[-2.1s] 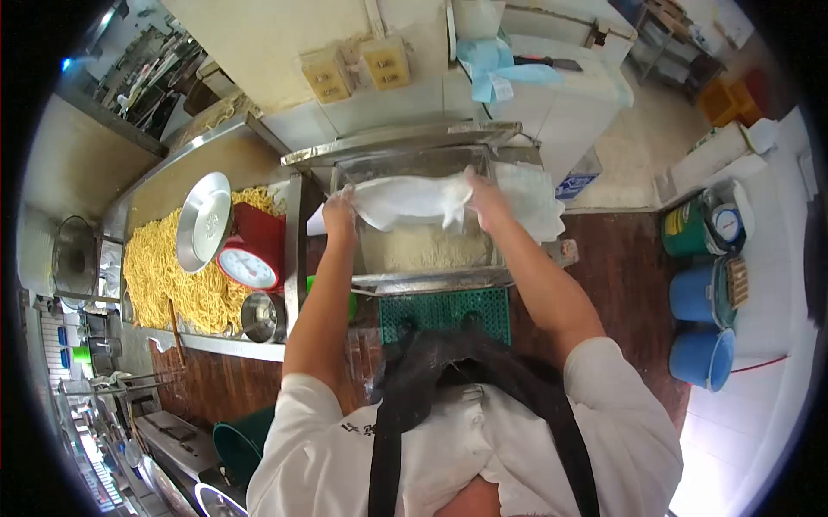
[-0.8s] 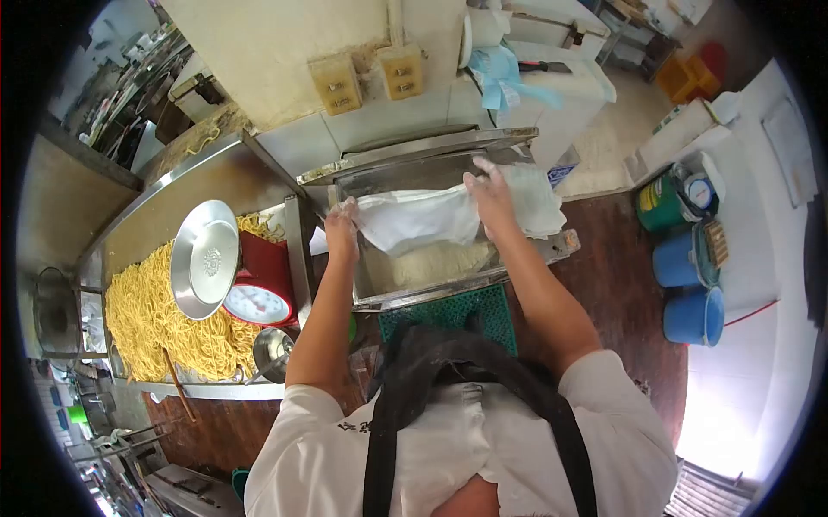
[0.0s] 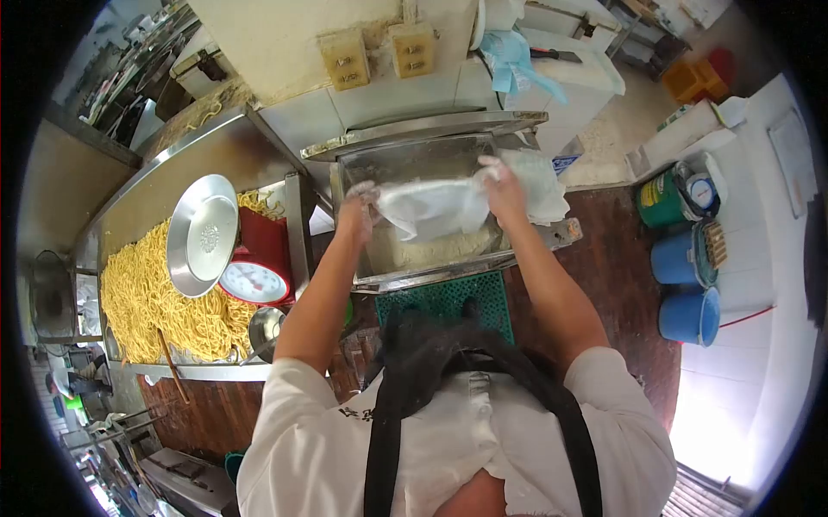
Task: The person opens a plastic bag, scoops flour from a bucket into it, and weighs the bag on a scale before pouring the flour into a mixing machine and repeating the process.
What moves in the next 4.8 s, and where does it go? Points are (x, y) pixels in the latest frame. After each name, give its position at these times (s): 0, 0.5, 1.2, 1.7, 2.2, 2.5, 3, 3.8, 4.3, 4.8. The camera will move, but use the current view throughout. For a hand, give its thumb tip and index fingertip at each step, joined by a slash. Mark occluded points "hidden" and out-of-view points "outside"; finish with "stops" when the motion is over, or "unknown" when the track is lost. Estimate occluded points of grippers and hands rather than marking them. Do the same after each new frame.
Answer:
white plastic bag: (430, 207) (427, 210) (434, 207) (439, 210) (499, 221) (547, 260) (644, 186) (740, 251) (737, 283) (711, 300)
left hand: (367, 187)/(364, 179) (363, 187)/(364, 184) (416, 200)/(418, 187) (378, 243)/(382, 241) (458, 250)/(467, 262) (528, 242)/(540, 242) (649, 198)/(641, 193) (738, 259)/(736, 257) (734, 287)/(734, 288) (709, 299)/(711, 299)
right hand: (487, 180)/(487, 165) (492, 180)/(488, 166) (450, 207)/(449, 190) (464, 206)/(457, 189) (513, 239)/(503, 226) (575, 290)/(564, 290) (668, 301)/(663, 289) (701, 364)/(698, 364) (724, 332)/(723, 330) (697, 319)/(695, 320)

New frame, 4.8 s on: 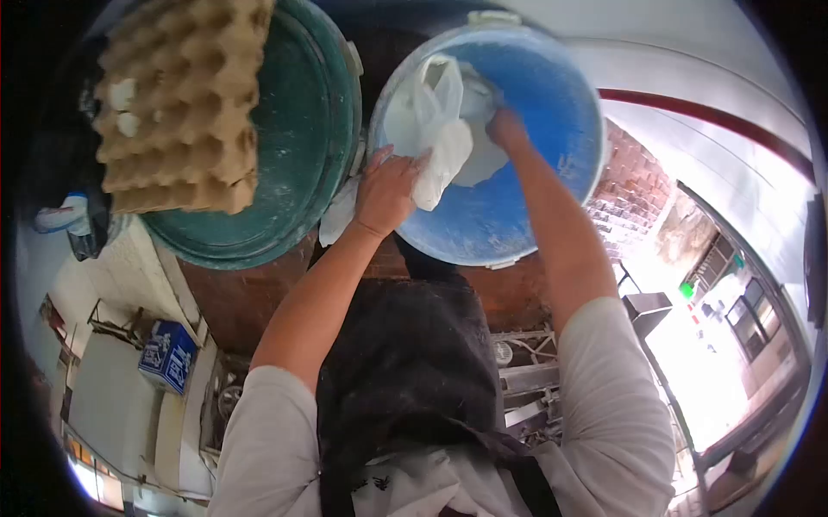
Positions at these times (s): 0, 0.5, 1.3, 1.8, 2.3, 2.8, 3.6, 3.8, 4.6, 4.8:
white plastic bag: (437, 145) (432, 150) (433, 147) (119, 194) (135, 187) (122, 195) (384, 168) (387, 169) (91, 207) (70, 201)
cream plastic scoop: (476, 98) (443, 95) (492, 189) (441, 89) (440, 71) (469, 76) (663, 201) (650, 189) (715, 268) (267, 238)
green bucket lid: (252, 142) (252, 142) (252, 142) (252, 142) (238, 151) (242, 146) (518, 196) (514, 190) (502, 180) (502, 180)
cardboard egg trays: (179, 103) (179, 103) (179, 103) (179, 103) (185, 90) (173, 94) (547, 126) (540, 122) (537, 113) (537, 113)
left hand: (410, 183)/(426, 158) (418, 182)/(425, 157) (408, 185)/(422, 156) (129, 241)/(125, 236) (118, 184)/(131, 177) (117, 182)/(118, 180) (390, 182)/(370, 163) (400, 184)/(386, 161) (112, 251)/(100, 223) (85, 242)/(77, 212)
right hand: (491, 121)/(495, 115) (466, 109)/(468, 98) (503, 179)/(508, 173) (356, 179)/(385, 124) (322, 108)/(362, 91) (347, 137)/(391, 118) (614, 215)/(626, 184) (606, 202)/(616, 173) (646, 407)/(670, 356) (301, 494)/(296, 424)

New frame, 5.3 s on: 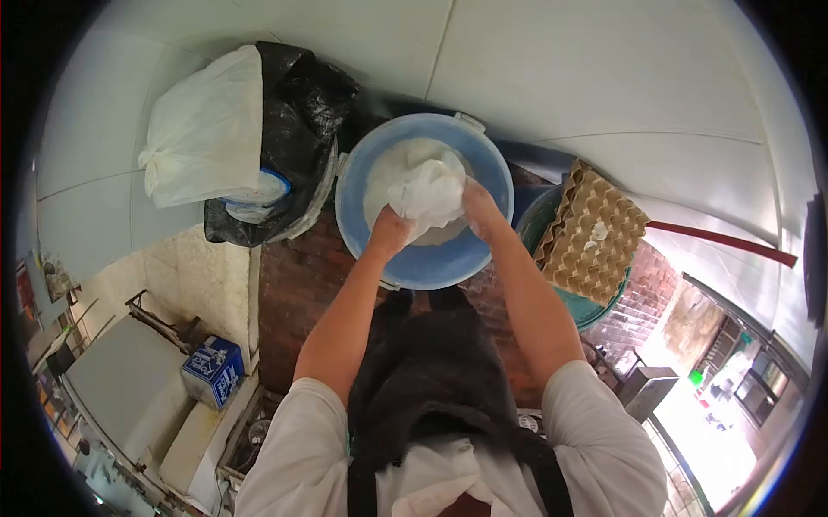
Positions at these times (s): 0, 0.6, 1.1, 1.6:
white plastic bag: (428, 194) (412, 203) (407, 196) (412, 214)
left hand: (416, 219)/(410, 193) (372, 194)/(366, 198) (373, 177)/(374, 184) (373, 217)/(376, 231)
right hand: (455, 186)/(452, 182) (440, 208)/(450, 199) (419, 228)/(417, 216) (442, 241)/(442, 232)

